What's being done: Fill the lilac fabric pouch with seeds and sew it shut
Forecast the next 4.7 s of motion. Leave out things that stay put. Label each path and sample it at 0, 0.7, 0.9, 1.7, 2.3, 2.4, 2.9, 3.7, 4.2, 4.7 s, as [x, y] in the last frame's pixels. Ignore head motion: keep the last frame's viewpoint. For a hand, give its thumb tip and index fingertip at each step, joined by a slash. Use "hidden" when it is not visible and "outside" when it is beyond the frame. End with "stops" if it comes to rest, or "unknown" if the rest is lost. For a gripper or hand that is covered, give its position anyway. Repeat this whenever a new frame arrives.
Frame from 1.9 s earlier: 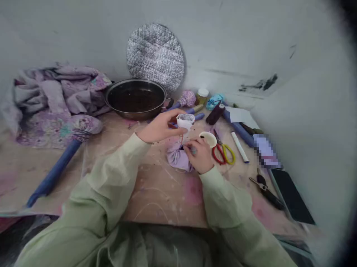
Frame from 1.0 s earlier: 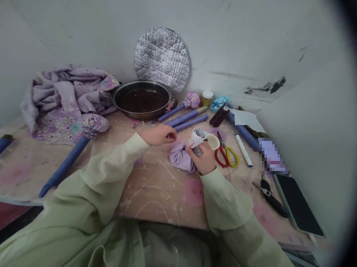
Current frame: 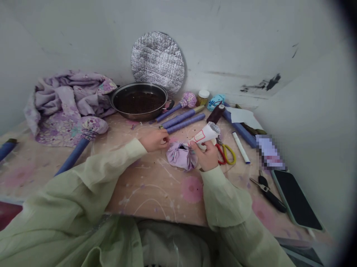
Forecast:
rolled white paper funnel: [205, 134] [203, 145] [198, 148] [188, 123] [144, 100] [143, 99] [137, 96] [130, 93] [153, 99] [191, 150]
left hand: [168, 144]/[168, 145] [182, 150]/[185, 151] [183, 150]/[184, 151] [196, 136]/[194, 129] [139, 96]/[143, 96] [138, 94]/[141, 96] [132, 90]/[133, 93] [125, 93]/[123, 94] [151, 103]/[149, 100] [202, 154]/[199, 149]
right hand: [192, 143]/[194, 142] [194, 146]/[196, 139] [195, 147]/[192, 140] [195, 145]/[195, 136] [199, 144]/[198, 137] stops

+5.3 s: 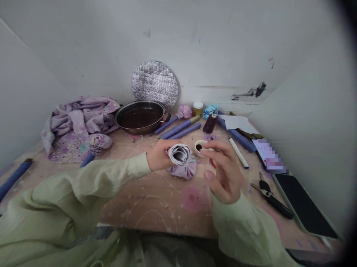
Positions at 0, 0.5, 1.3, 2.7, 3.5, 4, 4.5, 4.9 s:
rolled white paper funnel: [180, 155] [184, 162] [187, 166] [185, 166] [171, 148] [175, 141] stops
left hand: [188, 162]/[185, 157] [190, 172]/[184, 167] [195, 182]/[192, 169] [194, 177]/[193, 164] [187, 154]/[180, 150] [187, 144]/[182, 145] [184, 144]/[183, 147] [185, 146]/[182, 149]
right hand: [207, 171]/[201, 153] [185, 172]/[187, 167] [182, 175]/[188, 167] [200, 176]/[199, 176] [195, 158]/[194, 159] [200, 147]/[198, 148] [201, 154]/[209, 141] [198, 157]/[208, 144]

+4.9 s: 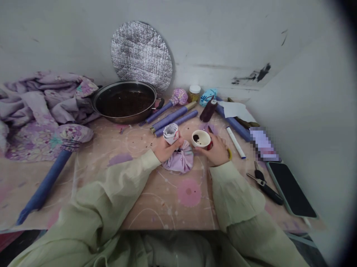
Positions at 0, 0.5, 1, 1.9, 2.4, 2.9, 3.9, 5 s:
rolled white paper funnel: [171, 134] [177, 138] [177, 139] [179, 141] [180, 141] [181, 141] [182, 144] [178, 143]
white cup with blue pattern: [201, 139] [201, 139] [209, 137] [198, 131] [195, 133] [195, 134] [207, 122] [207, 128]
left hand: [183, 139]/[180, 142] [188, 144]/[182, 145] [189, 153]/[184, 134] [193, 149]/[190, 136] [194, 149]/[193, 134] [194, 149]/[193, 132] [179, 152]/[183, 149] [179, 152]/[173, 149]
right hand: [195, 148]/[206, 134] [193, 149]/[202, 135] [199, 147]/[214, 129] [193, 149]/[195, 115] [192, 147]/[189, 117] [192, 147]/[186, 119] [200, 141]/[205, 104] [201, 146]/[206, 109]

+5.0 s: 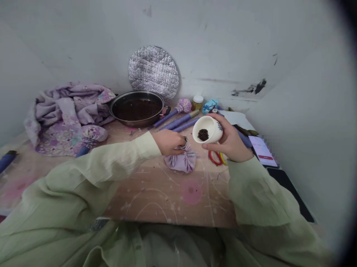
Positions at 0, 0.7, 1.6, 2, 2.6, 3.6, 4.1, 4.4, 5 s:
white cup with blue pattern: [208, 131] [206, 131] [205, 132] [202, 129] [199, 130] [196, 131] [195, 131] stops
left hand: [184, 152]/[178, 150] [187, 149]/[188, 140] [185, 149]/[186, 136] [184, 147]/[185, 145] [182, 148]/[187, 144] [182, 146]/[184, 142] stops
right hand: [202, 145]/[206, 116] [200, 147]/[204, 117] [199, 147]/[202, 117] [197, 144]/[200, 115] [195, 145]/[194, 117] [194, 143]/[187, 119] [193, 143]/[185, 120] [192, 144]/[184, 121] [193, 144]/[181, 123]

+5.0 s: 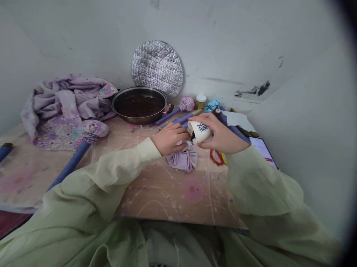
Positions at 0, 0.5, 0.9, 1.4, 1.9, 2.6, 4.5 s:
white cup with blue pattern: [199, 131] [198, 132] [197, 133] [196, 133] [201, 129] [198, 120] [140, 111]
left hand: [186, 145]/[188, 141] [186, 145]/[189, 141] [186, 146]/[189, 141] [186, 146]/[190, 140] [186, 146]/[189, 141] [184, 116]/[189, 122] [144, 110]/[144, 110]
right hand: [198, 143]/[187, 122] [199, 143]/[186, 123] [199, 143]/[184, 125] [201, 143]/[182, 128] [200, 141]/[191, 118] [221, 144]/[225, 105] [232, 147]/[229, 146]

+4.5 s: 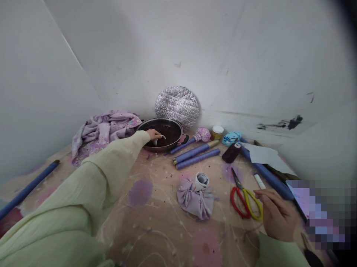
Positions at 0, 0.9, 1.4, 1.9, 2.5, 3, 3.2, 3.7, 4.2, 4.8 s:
white cup with blue pattern: [158, 139] [166, 133] [156, 130] [158, 131] [187, 146] [241, 189] [246, 185] [226, 177] [223, 177] [223, 179]
left hand: [161, 138]/[161, 138] [165, 129]/[164, 131] [154, 126]/[155, 128] [156, 129]/[156, 128] [179, 143]/[184, 145] [225, 177]/[233, 179] [212, 167]/[212, 158] [216, 190]/[212, 176] [215, 189]/[215, 172] [214, 189]/[215, 173]
right hand: [261, 197]/[257, 195] [264, 196]/[259, 196] [263, 196]/[258, 195] [260, 195]/[255, 195] [267, 194]/[263, 193] [227, 209]/[243, 166] [232, 199]/[245, 166] [218, 191]/[224, 161] [217, 193]/[220, 162] [217, 197]/[219, 163]

